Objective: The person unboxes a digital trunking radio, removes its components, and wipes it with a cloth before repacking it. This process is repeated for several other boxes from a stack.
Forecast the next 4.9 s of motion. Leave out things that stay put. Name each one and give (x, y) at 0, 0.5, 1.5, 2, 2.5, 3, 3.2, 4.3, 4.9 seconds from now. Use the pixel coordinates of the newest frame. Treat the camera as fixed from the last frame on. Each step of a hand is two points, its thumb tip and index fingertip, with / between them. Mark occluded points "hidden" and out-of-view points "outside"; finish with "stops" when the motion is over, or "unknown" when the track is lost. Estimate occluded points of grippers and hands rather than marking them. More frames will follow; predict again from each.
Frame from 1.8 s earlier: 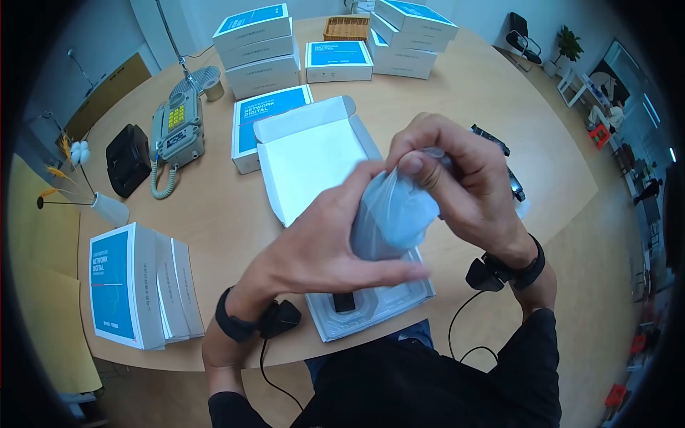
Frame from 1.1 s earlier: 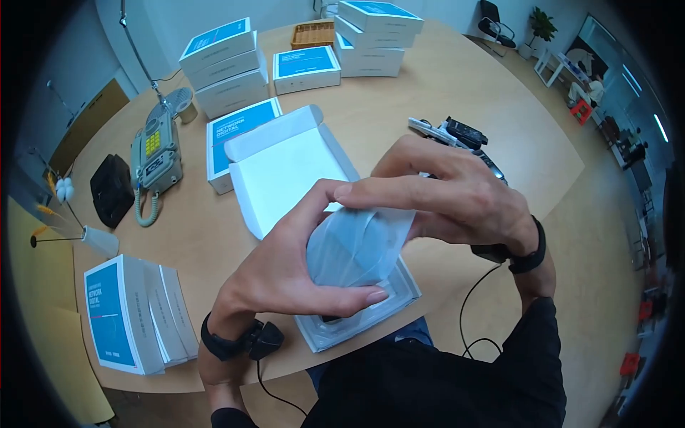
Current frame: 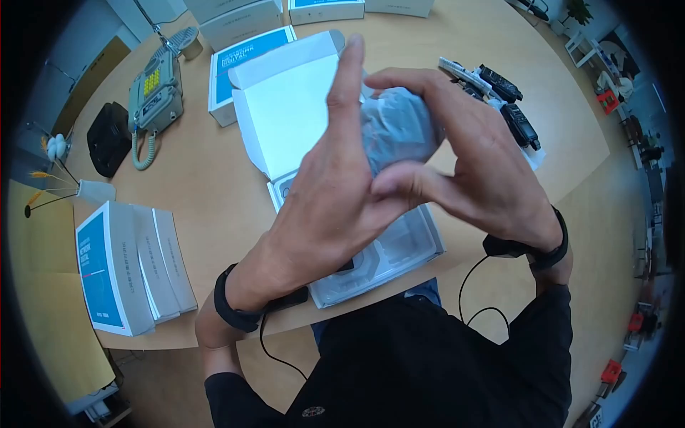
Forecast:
radio wrapped in a translucent white bag: (399, 128) (403, 215) (398, 223) (398, 223) (398, 223) hidden hidden hidden hidden
blue and white radio box: (321, 171) (321, 171) (321, 171) (334, 190) (358, 197) (375, 207) (377, 211) (383, 234) (359, 218)
left hand: (425, 191)/(356, 43) (398, 294)/(382, 176) (366, 255)/(335, 187) (245, 164)/(264, 168) (279, 197)/(274, 191) (302, 231)/(285, 173) (311, 245)/(288, 174) (310, 247)/(292, 189) (348, 309)/(323, 263)
right hand: (376, 164)/(377, 75) (396, 202)/(397, 176) (429, 160)/(424, 135) (366, 122)/(374, 91) (425, 162)/(423, 145) (423, 196)/(407, 144) (422, 203)/(405, 144) (424, 224)/(409, 157) (406, 279)/(417, 232)

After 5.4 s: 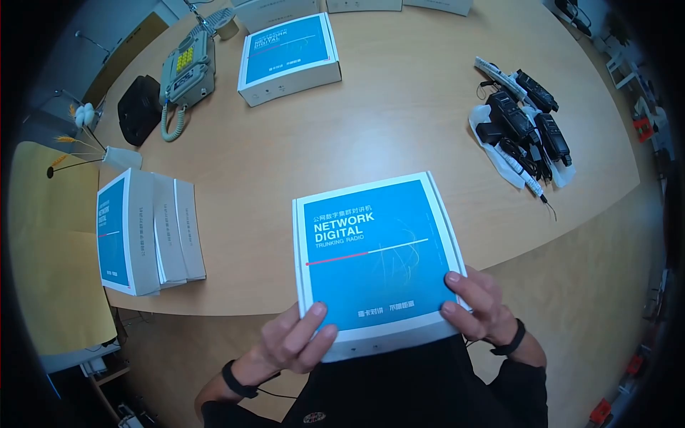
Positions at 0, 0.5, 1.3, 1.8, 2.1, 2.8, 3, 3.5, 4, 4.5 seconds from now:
blue and white radio box: (377, 257) (340, 181) (330, 159) (330, 162) (339, 167) (352, 248) (323, 236) (233, 197) (262, 6) (274, 35)
left hand: (324, 324)/(329, 323) (274, 215)/(251, 144) (221, 142)/(232, 120) (222, 157)/(242, 152) (272, 221)/(265, 114) (296, 294)/(290, 233) (275, 310)/(247, 225) (206, 288)/(161, 208) (213, 32)/(219, 22) (220, 72)/(241, 68)
right hand: (439, 297)/(438, 299) (418, 202)/(420, 111) (443, 96)/(426, 74) (454, 92)/(461, 128) (431, 182)/(418, 94) (436, 286)/(448, 216) (412, 293)/(436, 200) (359, 257)/(393, 137) outside (331, 20)/(328, 16)

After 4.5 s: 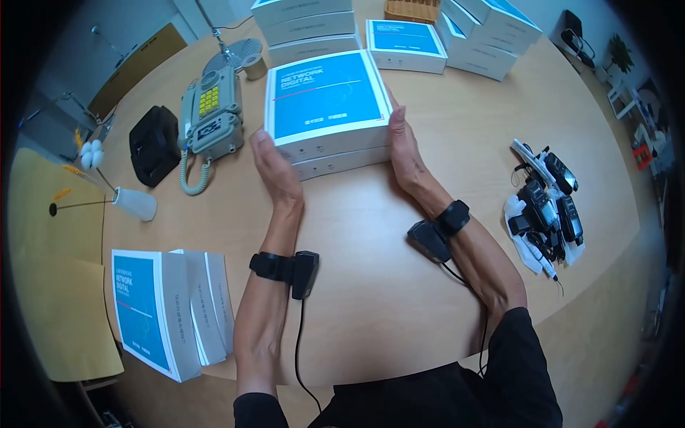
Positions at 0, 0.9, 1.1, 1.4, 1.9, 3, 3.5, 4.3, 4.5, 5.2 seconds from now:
left hand: (259, 136)/(279, 130) (261, 134)/(276, 115) (262, 134)/(277, 113) (262, 133)/(278, 114) (261, 130)/(279, 112) (261, 129)/(279, 112) (262, 128)/(278, 112) (266, 125)/(272, 106) (264, 125)/(270, 106) (263, 145)/(251, 127)

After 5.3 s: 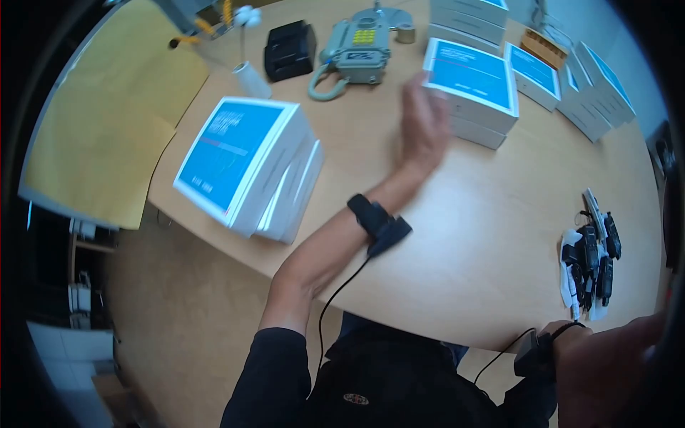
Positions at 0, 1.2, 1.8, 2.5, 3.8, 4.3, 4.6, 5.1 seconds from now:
blue and white radio box: (238, 158) (484, 253) (488, 286) (494, 241) (498, 235) stops
white molded plastic tray: hidden hidden (503, 251) (482, 286) (476, 280) stops
rolled paper leaflet with black lanyard: (574, 297) (574, 297) (574, 297) (574, 297) (574, 297) (558, 295) (563, 305) (595, 305)
coiled black USB cable: (577, 280) (577, 280) (577, 280) (577, 280) (558, 291) (570, 297) (568, 295) (616, 298)
left hand: (440, 96)/(429, 78) (423, 299)/(448, 292) (515, 133)/(515, 88) (454, 338)/(498, 318) (466, 314)/(496, 281) (466, 311)/(497, 281) (467, 310)/(497, 280) (485, 305)/(507, 259)

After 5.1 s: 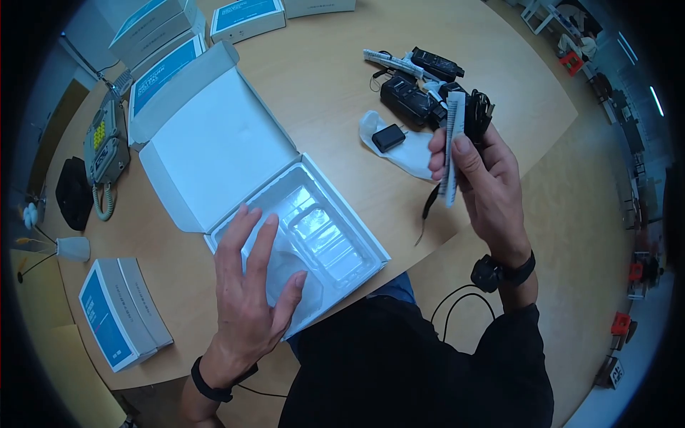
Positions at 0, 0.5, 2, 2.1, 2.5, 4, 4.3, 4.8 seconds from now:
rolled paper leaflet with black lanyard: (453, 148) (287, 186) (261, 216) (262, 219) (285, 209) (226, 241) (228, 242) (222, 221)
coiled black USB cable: (477, 114) (366, 171) (396, 145) (390, 149) (383, 156) (391, 145) (416, 119) (356, 244)
black USB power adapter: (389, 137) (389, 137) (379, 141) (379, 141) (383, 140) (384, 138) (395, 114) (325, 246)
left hand: (300, 275)/(272, 218) (301, 181)/(315, 171) (253, 232)/(245, 223) (260, 234)/(253, 218) (262, 223)/(260, 212) (220, 225)/(205, 192) (218, 227)/(199, 194) (212, 211)/(191, 178)
right hand: (461, 134)/(445, 125) (351, 188)/(335, 167) (390, 154)/(384, 129) (390, 158)/(379, 135) (391, 163)/(372, 143) (403, 158)/(382, 130) (393, 131)/(386, 104) (327, 270)/(313, 225)

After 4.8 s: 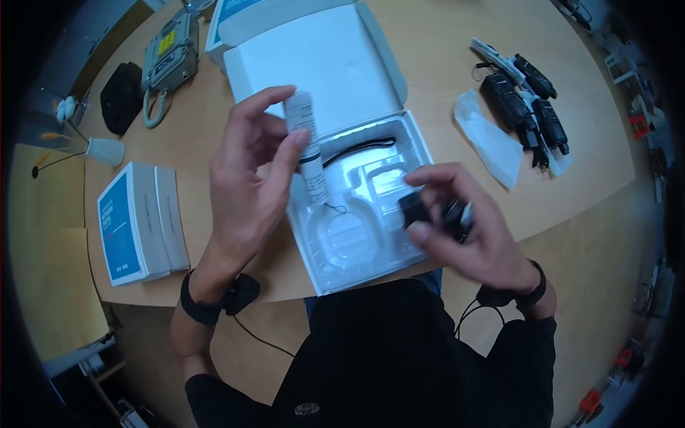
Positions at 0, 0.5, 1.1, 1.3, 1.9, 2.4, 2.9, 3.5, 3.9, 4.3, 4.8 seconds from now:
rolled paper leaflet with black lanyard: (307, 150) (313, 150) (283, 157) (339, 130) (351, 143) (381, 165) (381, 165) (381, 165) (381, 165) (381, 165) hidden
coiled black USB cable: (456, 217) (421, 200) (347, 162) (351, 163) (369, 159) (348, 145) (365, 147) (365, 147) (365, 147) (365, 147) hidden
black USB power adapter: (414, 210) (353, 233) stops
empty translucent white bag: (490, 142) (490, 142) (490, 142) (490, 142) (490, 142) (490, 142) (490, 142) (510, 129) (468, 174) (454, 140) (463, 156)
left hand: (304, 134)/(290, 91) (315, 140)/(313, 98) (282, 145)/(275, 120) (327, 130)/(339, 107) (336, 143)/(346, 125) (278, 164)/(283, 135) (338, 194)/(352, 165) (378, 144)/(383, 136) (460, 138)/(454, 149) (397, 76)/(404, 84) (454, 196)/(446, 152)
right hand: (411, 235)/(409, 185) (377, 224)/(376, 184) (415, 135)/(403, 114) (405, 149)/(395, 136) (419, 151)/(412, 139) (403, 142)/(393, 133) (424, 223)/(419, 207) (520, 165)/(518, 155) (498, 182)/(493, 175) (505, 194)/(491, 154) (496, 158)/(479, 168)

